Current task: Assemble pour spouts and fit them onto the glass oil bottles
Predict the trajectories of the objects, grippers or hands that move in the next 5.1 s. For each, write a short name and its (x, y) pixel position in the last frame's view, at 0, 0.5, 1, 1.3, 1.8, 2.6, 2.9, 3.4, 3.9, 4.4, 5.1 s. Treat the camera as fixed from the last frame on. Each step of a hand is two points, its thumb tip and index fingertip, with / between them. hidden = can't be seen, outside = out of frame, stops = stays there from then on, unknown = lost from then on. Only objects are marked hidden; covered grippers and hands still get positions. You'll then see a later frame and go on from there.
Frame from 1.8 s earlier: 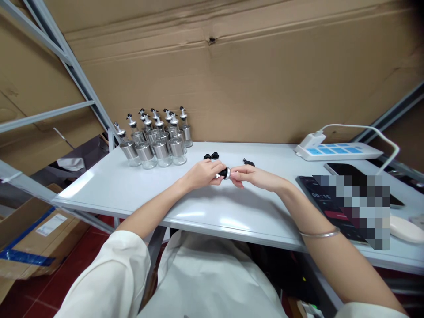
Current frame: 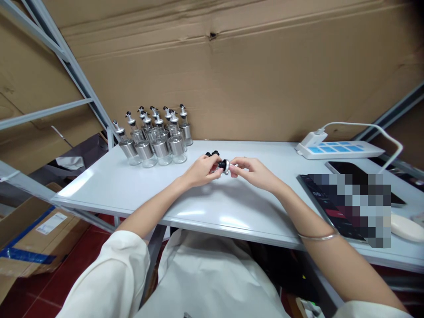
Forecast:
silver metal pour spout: (229, 166) (230, 164) (230, 167) (232, 167) (230, 167) (228, 167) (227, 165) (226, 169) (229, 175) (226, 177) (222, 165)
black rubber stopper: (223, 164) (224, 163) (225, 167) (226, 167) (224, 166) (222, 167) (221, 165) (220, 168) (223, 174) (222, 176) (218, 164)
left hand: (221, 170)/(221, 167) (218, 163)/(218, 165) (218, 169)/(214, 173) (219, 169)/(214, 173) (218, 167)/(213, 172) (222, 172)/(221, 167) (223, 167)/(221, 167) (223, 167)/(214, 173) (226, 176)/(219, 178) (222, 176)/(216, 178) (220, 157)/(212, 169)
right hand: (228, 167)/(228, 174) (229, 166)/(227, 166) (231, 166)/(234, 174) (230, 164)/(243, 178) (231, 164)/(236, 174) (230, 168)/(228, 167) (227, 169)/(226, 167) (226, 172)/(226, 177) (228, 174)/(236, 183) (226, 177)/(231, 185) (225, 169)/(227, 174)

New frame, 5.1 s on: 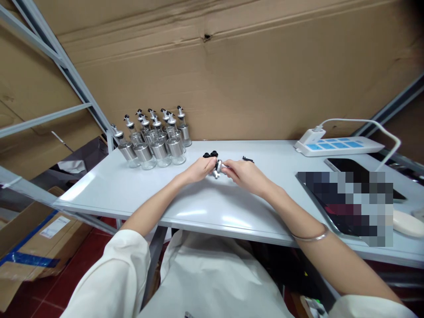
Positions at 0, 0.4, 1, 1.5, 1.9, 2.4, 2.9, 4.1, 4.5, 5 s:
silver metal pour spout: (221, 165) (223, 166) (226, 168) (227, 169) (224, 168) (223, 165) (223, 165) (231, 156) (230, 162) (220, 171)
left hand: (218, 158)/(210, 170) (221, 160)/(214, 170) (223, 167)/(216, 168) (222, 173)/(219, 170) (222, 170)/(214, 166) (220, 165)/(214, 164) (218, 163)/(213, 163) (210, 161)/(214, 158) (211, 160)/(215, 156) (216, 159)/(223, 157)
right hand: (224, 169)/(226, 175) (225, 167)/(223, 168) (227, 165)/(232, 175) (226, 165)/(237, 176) (225, 166)/(230, 176) (226, 167)/(226, 170) (228, 167)/(225, 166) (235, 158)/(229, 157) (235, 163)/(230, 163) (226, 175)/(224, 179)

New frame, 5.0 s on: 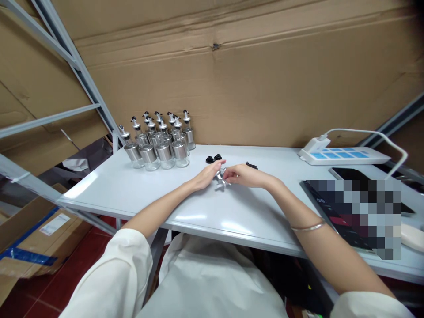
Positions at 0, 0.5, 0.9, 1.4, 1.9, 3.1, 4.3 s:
silver metal pour spout: (223, 175) (227, 180) (225, 181) (224, 183) (225, 191) stops
left hand: (220, 163)/(226, 161) (229, 197)/(233, 169) (227, 198)/(232, 173) (226, 196)/(232, 175) (160, 134)/(156, 131) (185, 152)/(166, 133) (126, 134)/(122, 132)
right hand: (229, 179)/(227, 183) (234, 179)/(226, 174) (231, 187)/(230, 185) (230, 186)/(227, 185) (233, 169)/(229, 166) (231, 181)/(230, 165) (232, 174)/(229, 165)

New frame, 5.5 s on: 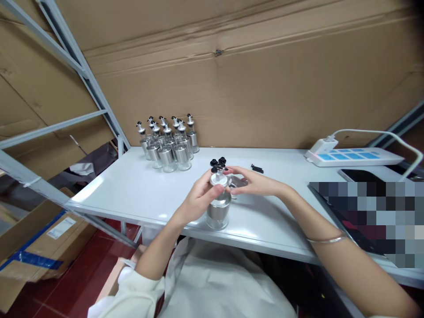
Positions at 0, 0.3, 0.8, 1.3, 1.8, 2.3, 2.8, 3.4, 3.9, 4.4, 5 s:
glass oil bottle with steel sleeve: (219, 208) (222, 213) (221, 214) (187, 201) (137, 163) (137, 152) stops
silver pour spout with black stopper: (219, 178) (221, 181) (222, 179) (233, 168) (233, 155) (239, 154) (240, 155) (237, 157) (235, 162) (230, 166) (230, 180)
black spout flip lid: (216, 169) (219, 171) (223, 167) (249, 155) (240, 144) (245, 144) (244, 146) (241, 149) (236, 153) (230, 160) (235, 171)
left hand: (221, 185)/(229, 178) (224, 187)/(228, 181) (225, 185)/(229, 177) (195, 175)/(191, 172) (134, 145)/(130, 145) (156, 152)/(131, 141) (170, 161)/(148, 139) (169, 161)/(153, 144) (226, 180)/(218, 149) (231, 184)/(235, 170) (237, 190)/(230, 176)

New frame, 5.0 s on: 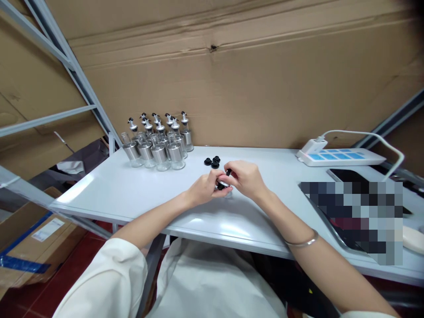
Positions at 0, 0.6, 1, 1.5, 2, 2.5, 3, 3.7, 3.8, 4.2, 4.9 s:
black spout flip lid: (229, 171) (230, 174) (230, 176) (231, 179) (246, 161) (249, 167) (249, 167) (248, 167) (248, 167) (247, 166) hidden
left hand: (230, 190)/(223, 176) (233, 192)/(223, 185) (232, 194)/(221, 187) (232, 194)/(223, 185) (228, 188)/(221, 179) (228, 188)/(221, 180) (229, 189)/(222, 181) (229, 189)/(223, 182) (229, 190)/(223, 181) (230, 189)/(223, 181) (230, 188)/(226, 179)
right hand: (218, 177)/(227, 176) (220, 176)/(229, 183) (224, 174)/(230, 186) (232, 164)/(228, 181) (250, 163)/(247, 163) (259, 169)/(252, 170) (258, 171)/(250, 174) (261, 171)/(249, 172) (260, 171)/(248, 172) (258, 169)/(246, 171) (232, 176)/(227, 176)

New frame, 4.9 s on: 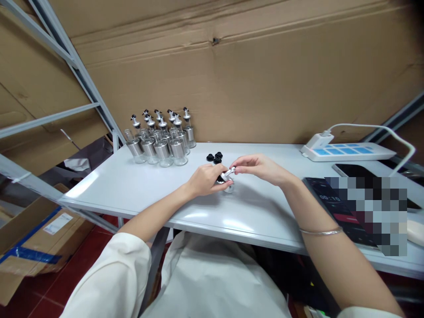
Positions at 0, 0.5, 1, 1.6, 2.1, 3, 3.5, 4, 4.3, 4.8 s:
small black spout tip: (234, 168) (236, 170) (242, 162) (264, 166) (268, 178) hidden hidden hidden hidden (267, 176)
left hand: (232, 183)/(228, 174) (230, 181)/(227, 175) (228, 178)/(228, 173) (228, 179)/(228, 174) (227, 179)/(228, 175) (234, 196)/(225, 175) (228, 176)/(227, 167) (225, 176)/(227, 171) (226, 177)/(221, 174) (219, 177)/(215, 178)
right hand: (234, 171)/(230, 171) (233, 168)/(242, 179) (244, 164)/(242, 166) (268, 169)/(265, 169) (273, 182)/(267, 179) (232, 182)/(230, 181) (233, 167)/(246, 180) (233, 171)/(241, 183) (230, 174)/(239, 184) (224, 174)/(234, 187)

